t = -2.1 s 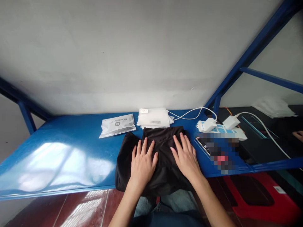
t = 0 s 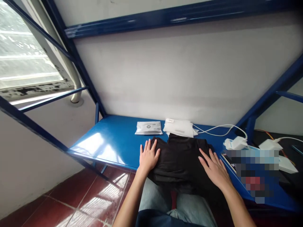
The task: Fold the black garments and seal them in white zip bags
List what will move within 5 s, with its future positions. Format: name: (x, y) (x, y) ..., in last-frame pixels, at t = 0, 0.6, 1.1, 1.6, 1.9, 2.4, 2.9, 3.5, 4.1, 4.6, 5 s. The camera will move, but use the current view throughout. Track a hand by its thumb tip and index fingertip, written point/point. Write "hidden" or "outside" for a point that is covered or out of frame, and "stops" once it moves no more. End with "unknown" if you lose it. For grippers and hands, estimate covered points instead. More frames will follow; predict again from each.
white ROCKBROS zip bag: (149, 128) (148, 127) (149, 122) (186, 156) (184, 156) (182, 151) (188, 152) (186, 149) (183, 143) (180, 127) (179, 125)
black garment: (179, 163) (186, 160) (186, 160) (186, 160) (186, 160) (186, 160) (186, 160) (186, 160) (186, 160) (186, 160) (187, 148)
left hand: (159, 150)/(157, 140) (138, 124)/(137, 124) (140, 118)/(146, 115) (179, 149)/(181, 144) (206, 171)/(207, 167) (203, 165)/(204, 164) (179, 161)/(176, 158) (172, 144)/(170, 139) (173, 139)/(174, 134) (176, 129)/(177, 125) (186, 158)/(181, 154)
right hand: (201, 158)/(201, 149) (157, 125)/(156, 124) (151, 119)/(152, 115) (202, 161)/(195, 152) (214, 171)/(205, 164) (213, 166)/(207, 164) (220, 167)/(211, 161) (186, 160)/(181, 150) (198, 147)/(199, 136) (186, 129)/(185, 126) (195, 165)/(196, 150)

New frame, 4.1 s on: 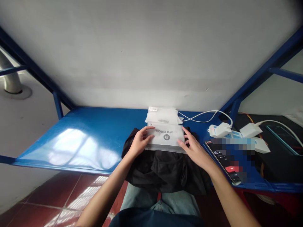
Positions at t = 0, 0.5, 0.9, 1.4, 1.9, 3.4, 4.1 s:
white ROCKBROS zip bag: (166, 137) (164, 117) stops
black garment: (163, 165) (163, 165) (166, 149) (168, 154) (173, 161) (160, 160) (160, 162)
left hand: (154, 135)/(155, 128) (158, 120)/(160, 116) (167, 156)/(163, 151) (185, 152)/(181, 145) (184, 158)/(183, 149) (127, 145)/(127, 142) (145, 166)/(142, 162)
right hand: (181, 141)/(183, 128) (170, 119)/(169, 116) (177, 163)/(178, 146) (195, 148)/(194, 139) (192, 152)/(191, 142) (188, 154)/(186, 146) (196, 175)/(192, 174)

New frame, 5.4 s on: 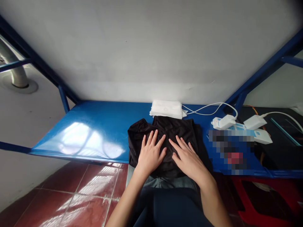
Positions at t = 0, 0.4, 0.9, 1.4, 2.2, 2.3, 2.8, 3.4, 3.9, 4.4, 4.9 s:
left hand: (165, 148)/(166, 134) (167, 154)/(162, 132) unknown
right hand: (172, 150)/(168, 136) (166, 146)/(167, 134) (174, 146)/(175, 134) (174, 146)/(176, 134) (174, 146)/(175, 134) (174, 146)/(175, 134) (187, 135)/(189, 121) (195, 128)/(193, 128) (195, 163)/(188, 150) (202, 150)/(198, 155) (201, 136)/(203, 128)

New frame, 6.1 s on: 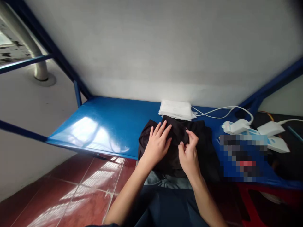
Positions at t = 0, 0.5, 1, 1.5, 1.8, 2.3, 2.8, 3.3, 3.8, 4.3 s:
white ROCKBROS zip bag: (176, 109) (176, 109) (176, 109) (176, 109) (176, 109) (174, 108) (165, 134) stops
black garment: (175, 140) (164, 135) (207, 138) (198, 139) (190, 134) (194, 136) (194, 136) (196, 134) (206, 137) (198, 144)
left hand: (168, 138)/(171, 126) (151, 130)/(154, 121) (193, 145)/(198, 136) (175, 131)/(178, 130) (166, 115)/(168, 114) (162, 106)/(162, 103) (157, 151)/(160, 150) (171, 148)/(166, 148) (167, 149)/(166, 149) (167, 150)/(166, 152)
right hand: (180, 141)/(182, 129) (160, 141)/(164, 126) (203, 141)/(203, 132) (201, 138)/(196, 135) (179, 125)/(173, 121) (180, 109)/(181, 106) (167, 150)/(160, 146) (192, 140)/(188, 126) (202, 143)/(197, 134) (193, 151)/(188, 137)

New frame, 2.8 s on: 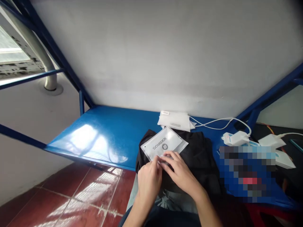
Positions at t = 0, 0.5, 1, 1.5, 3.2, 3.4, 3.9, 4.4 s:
white ROCKBROS zip bag: (164, 145) (164, 145) (164, 145) (164, 145) (167, 139) (164, 138) (160, 141) (164, 141)
black garment: (192, 151) (195, 146) (204, 150) (196, 158) (172, 153) (168, 146) (160, 145) (165, 146)
left hand: (156, 164)/(159, 162) (170, 161)/(165, 160) (165, 161)/(165, 161) (166, 163)/(165, 164) (160, 159)/(162, 159) (160, 159)/(162, 161) (160, 160)/(162, 164) (164, 163)/(166, 166)
right hand: (165, 163)/(159, 158) (192, 153)/(187, 137) (201, 157)/(196, 146) (192, 164)/(188, 150) (173, 145)/(172, 138) (173, 141)/(174, 134) (164, 134)/(165, 128) (172, 140)/(176, 131)

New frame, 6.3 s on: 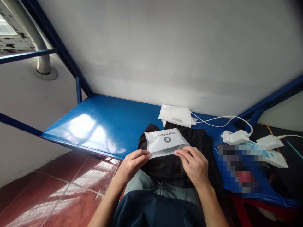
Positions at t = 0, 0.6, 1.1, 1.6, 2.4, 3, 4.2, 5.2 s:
white ROCKBROS zip bag: (167, 142) (162, 143) (162, 145) (162, 145) (141, 115) stops
black garment: (173, 165) (173, 165) (173, 165) (173, 165) (173, 165) (177, 154) (176, 160) (180, 156)
left hand: (147, 160)/(152, 158) (161, 148)/(164, 135) (162, 149)/(163, 136) (164, 150)/(164, 138) (160, 156)/(165, 145) (167, 129)/(166, 124) (149, 167)/(156, 164) (150, 144)/(156, 139)
right hand: (178, 154)/(174, 152) (164, 144)/(163, 132) (164, 145)/(162, 134) (167, 144)/(162, 137) (183, 144)/(179, 136) (200, 138)/(203, 135) (213, 191)/(204, 177) (167, 156)/(162, 145)

